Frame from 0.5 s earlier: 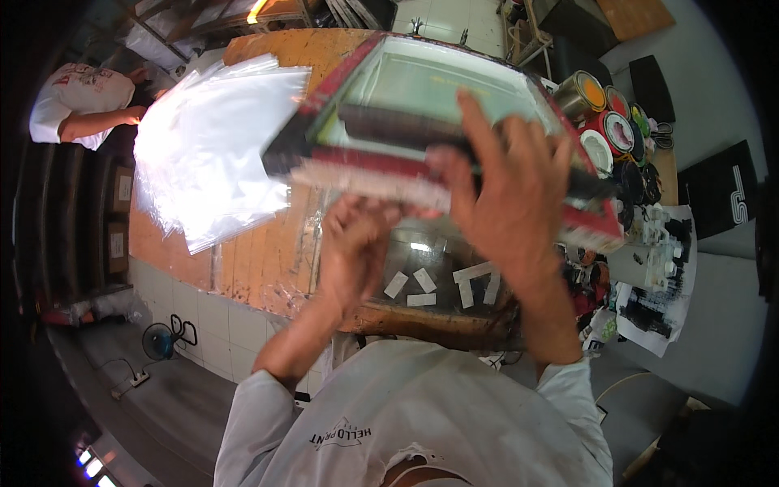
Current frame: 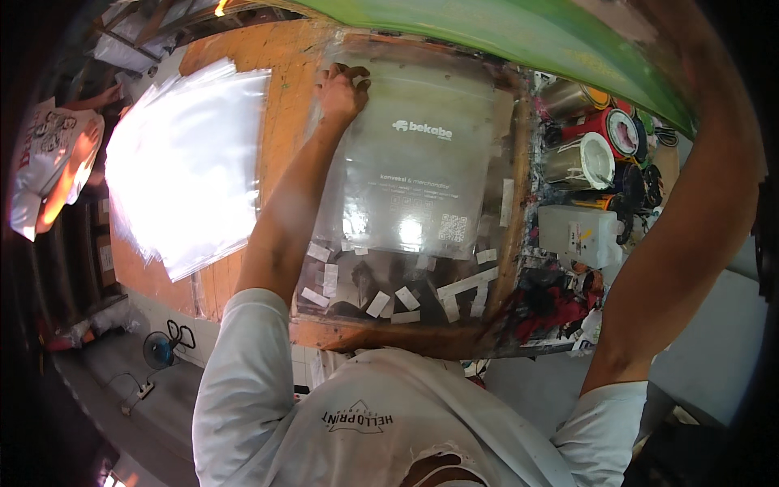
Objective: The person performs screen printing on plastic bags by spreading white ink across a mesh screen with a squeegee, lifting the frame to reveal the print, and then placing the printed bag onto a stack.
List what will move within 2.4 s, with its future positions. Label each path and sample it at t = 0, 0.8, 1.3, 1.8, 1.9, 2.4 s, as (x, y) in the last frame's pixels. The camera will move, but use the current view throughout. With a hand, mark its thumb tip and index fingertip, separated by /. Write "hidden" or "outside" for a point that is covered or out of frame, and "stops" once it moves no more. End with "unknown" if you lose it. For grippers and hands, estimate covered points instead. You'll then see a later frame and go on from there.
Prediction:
screen printing frame with green mesh: (536, 43) (443, 15) (457, 21) (468, 30) (467, 32) (455, 35)
dark squeegee: (506, 68) hidden outside outside outside outside
clear plastic bag with white logo print: (416, 164) hidden hidden (70, 134) stops
left hand: (366, 83)/(364, 71) (142, 192)/(129, 194) outside outside (316, 359)/(335, 333) (228, 192)/(203, 186)

